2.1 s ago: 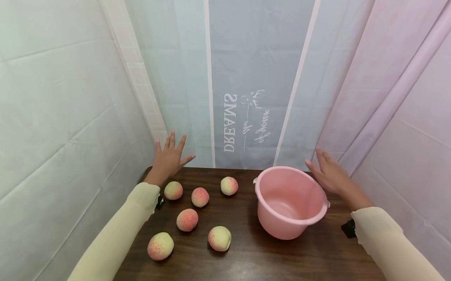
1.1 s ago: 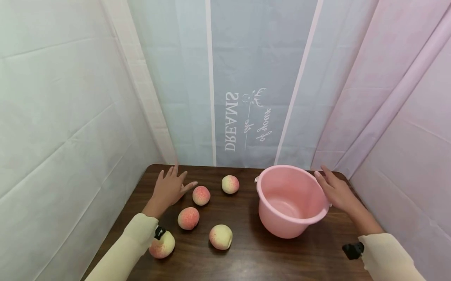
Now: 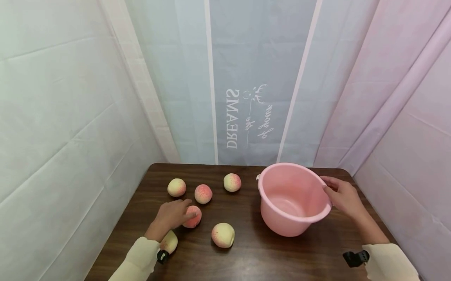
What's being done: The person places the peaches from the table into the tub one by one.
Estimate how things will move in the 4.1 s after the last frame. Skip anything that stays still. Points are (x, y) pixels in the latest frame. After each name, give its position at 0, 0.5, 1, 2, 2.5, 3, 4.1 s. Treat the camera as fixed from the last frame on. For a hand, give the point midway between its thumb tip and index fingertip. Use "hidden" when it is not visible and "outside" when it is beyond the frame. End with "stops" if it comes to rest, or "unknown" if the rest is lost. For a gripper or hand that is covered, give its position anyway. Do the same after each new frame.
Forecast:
pink-red peach: (192, 217) (192, 216) (192, 216) (193, 215) (194, 207) (197, 199) (210, 176)
left hand: (195, 211) (193, 217) (195, 218) (196, 218) (199, 208) (201, 197) (214, 173)
right hand: (327, 182) (328, 185) (329, 189) (327, 194) stops

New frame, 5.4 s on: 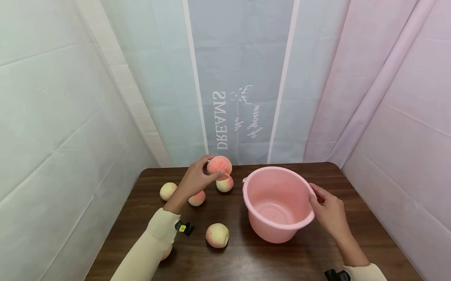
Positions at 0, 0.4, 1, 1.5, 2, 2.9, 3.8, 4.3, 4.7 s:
pink-red peach: (219, 168) (226, 168) (236, 168) (249, 170) (258, 174) (269, 194) (267, 221) stops
left hand: (224, 165) (231, 165) (243, 166) (257, 167) (267, 174) (274, 182) (262, 172) (255, 171) (247, 170)

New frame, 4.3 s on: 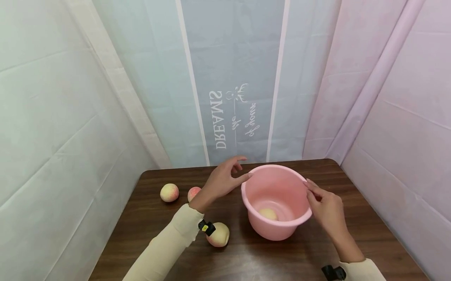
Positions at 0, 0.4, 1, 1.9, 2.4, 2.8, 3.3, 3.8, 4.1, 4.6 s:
left hand: (253, 167) (245, 167) (234, 168) (224, 172) (217, 173) (212, 173) (209, 174) (207, 175) (206, 176) (204, 178)

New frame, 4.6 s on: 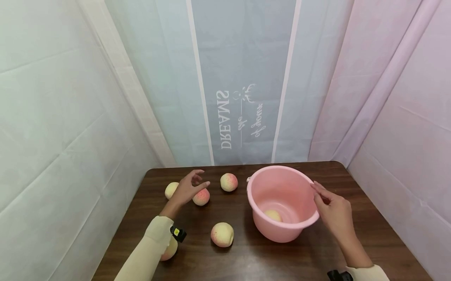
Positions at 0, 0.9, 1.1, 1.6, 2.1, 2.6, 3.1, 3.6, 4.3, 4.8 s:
left hand: (209, 178) (208, 180) (207, 180) (206, 180) (205, 184) (204, 187) (202, 189) (202, 192) stops

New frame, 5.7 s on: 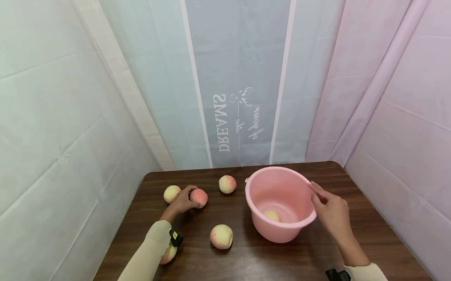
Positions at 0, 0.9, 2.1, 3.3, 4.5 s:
pink and yellow peach: (199, 198) (198, 196) (203, 191) (207, 187) (214, 183)
left hand: (201, 198) (201, 196) (205, 190) (210, 186) (217, 182)

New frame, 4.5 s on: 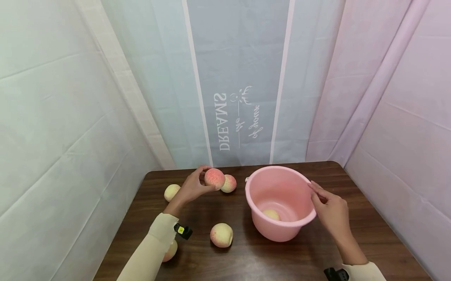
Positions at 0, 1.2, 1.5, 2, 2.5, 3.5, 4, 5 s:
pink and yellow peach: (214, 180) (219, 178) (220, 177) (223, 176) (226, 176) (235, 175) (240, 173) (250, 172)
left hand: (217, 178) (222, 177) (223, 177) (226, 175) (228, 176) (237, 174) (244, 174) (254, 172)

